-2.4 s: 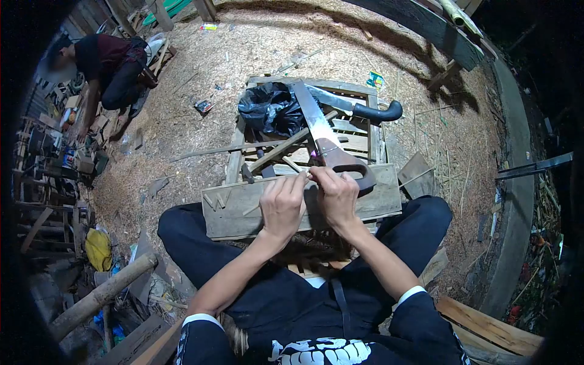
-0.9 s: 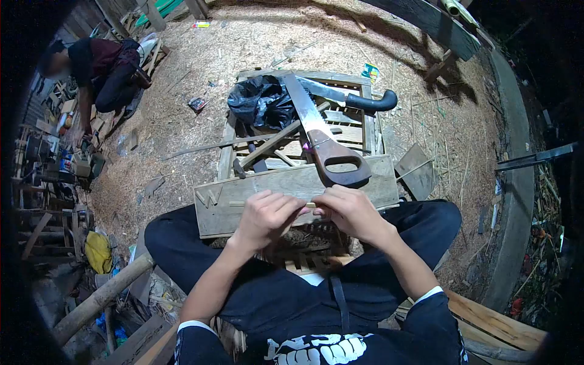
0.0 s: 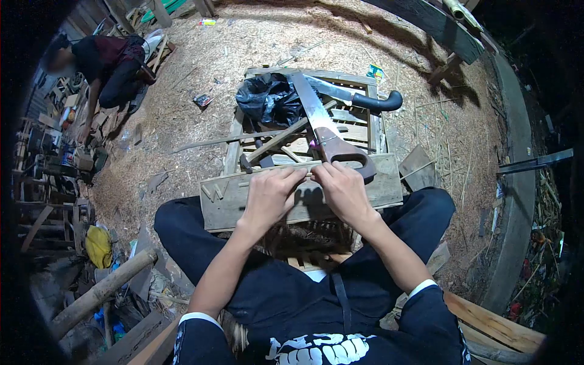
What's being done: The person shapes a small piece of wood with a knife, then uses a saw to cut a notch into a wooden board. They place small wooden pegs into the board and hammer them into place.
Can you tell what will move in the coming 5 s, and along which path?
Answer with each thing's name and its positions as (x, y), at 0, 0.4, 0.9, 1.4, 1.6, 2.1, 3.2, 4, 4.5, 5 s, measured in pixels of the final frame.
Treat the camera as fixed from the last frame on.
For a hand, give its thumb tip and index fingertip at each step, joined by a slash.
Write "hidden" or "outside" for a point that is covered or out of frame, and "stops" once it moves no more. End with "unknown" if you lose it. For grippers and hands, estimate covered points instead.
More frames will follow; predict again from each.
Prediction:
thin bamboo stick: (278, 179) (273, 176) (271, 173) (273, 190) (277, 196) (278, 184) (280, 142) (295, 143) stops
small wooden peg: hidden hidden hidden hidden hidden hidden (326, 163) (282, 186) (240, 200) (234, 198)
left hand: (292, 186)/(303, 168) (292, 176)/(297, 163) (289, 170)/(292, 159) (294, 198)/(298, 186) (296, 215)/(301, 204) (297, 184)/(303, 168) (293, 170)/(305, 153) (244, 190)/(230, 160) (236, 202)/(228, 181) (215, 208)/(210, 184)
right hand: (316, 177)/(319, 173) (314, 167)/(309, 165) (307, 164)/(307, 162) (320, 201)/(320, 195) (320, 215)/(320, 211) (313, 183)/(317, 176) (325, 165)/(325, 152) (288, 190)/(287, 179) (245, 201)/(248, 197) (240, 206)/(237, 190)

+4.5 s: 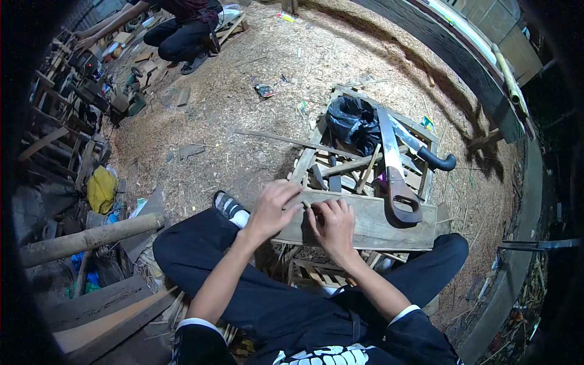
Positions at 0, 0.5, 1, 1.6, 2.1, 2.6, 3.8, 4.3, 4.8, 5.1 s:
left hand: (299, 207)/(299, 184) (277, 206)/(282, 181) (281, 214)/(282, 182) stops
right hand: (311, 209)/(315, 206) (302, 212)/(306, 196) stops

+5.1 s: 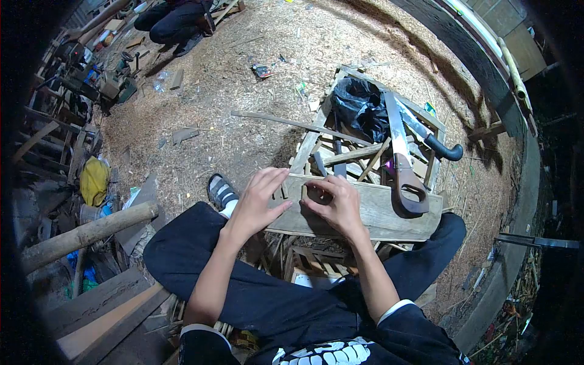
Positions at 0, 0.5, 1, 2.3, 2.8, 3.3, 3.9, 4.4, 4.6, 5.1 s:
wooden-handled hammer: (349, 156) (349, 156) (349, 156) (349, 156) (349, 156) (349, 156) (349, 156) (360, 149) (355, 150) (361, 184)
small wooden peg: (304, 192) (304, 192) (304, 192) (318, 190) (319, 197) (319, 198) (319, 198) (319, 198) (315, 196) (305, 190)
right hand: (307, 198)/(310, 182) (306, 200)/(311, 176) (306, 198)/(308, 182) (321, 195)/(325, 179) (322, 203)/(325, 186) (343, 188)/(346, 172) (340, 158)/(332, 147) (341, 151)/(336, 139) (332, 155)/(328, 142) (335, 188)/(329, 183)

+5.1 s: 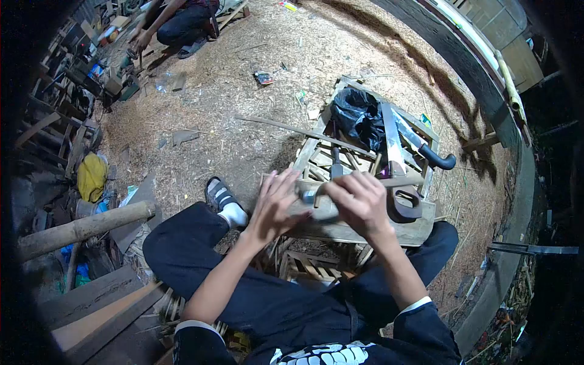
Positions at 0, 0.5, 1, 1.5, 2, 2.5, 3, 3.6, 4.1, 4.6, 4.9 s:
wooden-handled hammer: (358, 187) (368, 213) (348, 221) (350, 218) (346, 222) (349, 221) (351, 222) stops
small wooden peg: (304, 193) (295, 188) (288, 181) stops
left hand: (303, 210)/(305, 184) (300, 197)/(296, 181) (289, 186)/(284, 170) stops
right hand: (334, 191)/(329, 185) (342, 208)/(336, 187) (331, 207)/(321, 190) (327, 204)/(320, 188) (328, 207)/(320, 188) (324, 207)/(316, 184) (328, 209)/(318, 186) (330, 208)/(322, 187) (329, 211)/(321, 191) stops

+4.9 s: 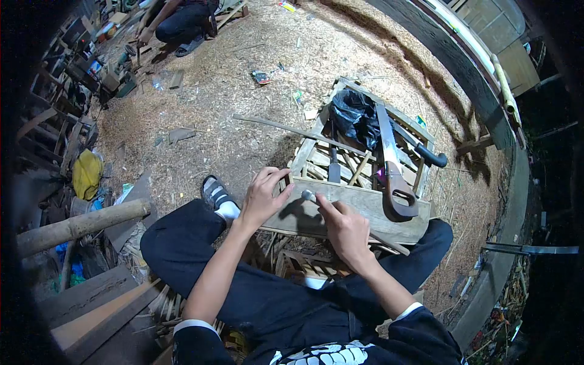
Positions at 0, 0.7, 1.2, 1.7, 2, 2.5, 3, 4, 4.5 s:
wooden-handled hammer: (351, 223) (350, 222) (371, 214) (359, 195) (359, 177) (358, 173) stops
small wooden peg: (290, 178) (290, 178) (303, 207) (307, 206) (305, 201) (302, 192) stops
left hand: (291, 184)/(286, 169) (292, 185)/(288, 169) (301, 215)/(303, 199) (306, 218)/(308, 200) (295, 200)/(296, 183) (301, 200)/(304, 184) (300, 203)/(302, 178) (292, 204)/(292, 170) (293, 205)/(291, 170)
right hand: (329, 211)/(319, 192) (327, 211)/(320, 193) (352, 200)/(351, 182) (345, 180)/(342, 160) (337, 174)/(330, 155) (334, 173)/(331, 155) (314, 195)/(312, 176) (305, 199)/(307, 184) (303, 197)/(307, 187)

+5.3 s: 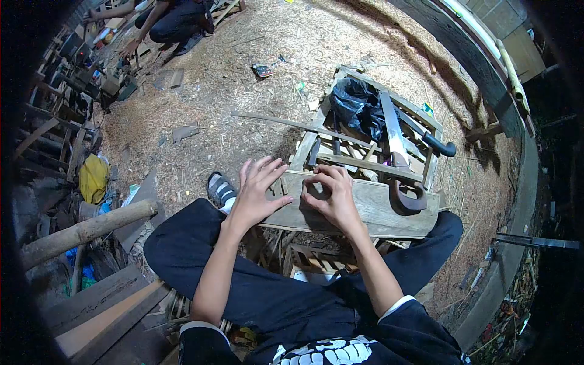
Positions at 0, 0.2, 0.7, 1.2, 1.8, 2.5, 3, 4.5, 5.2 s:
wooden-handled hammer: (361, 164) (361, 164) (361, 164) (361, 164) (361, 164) (361, 164) (361, 164) (380, 160) (425, 198)
small wooden peg: (304, 189) (305, 188) (341, 208) (337, 209) (337, 209) (337, 209) (337, 209) hidden hidden
left hand: (290, 199)/(285, 164) (292, 199)/(289, 164) (325, 197)/(328, 170) (356, 136)/(364, 108) (348, 120)/(347, 99) (343, 122)/(344, 101) (329, 122)/(340, 113) (369, 156)/(367, 155) (397, 199)/(399, 193)
right hand: (306, 195)/(310, 179) (306, 195)/(309, 177) (340, 217)/(348, 197) (368, 122)/(365, 110) (355, 110)/(355, 105) (356, 108)/(356, 107) (352, 113)/(355, 105) (381, 181)/(391, 161) (428, 211)/(432, 206)

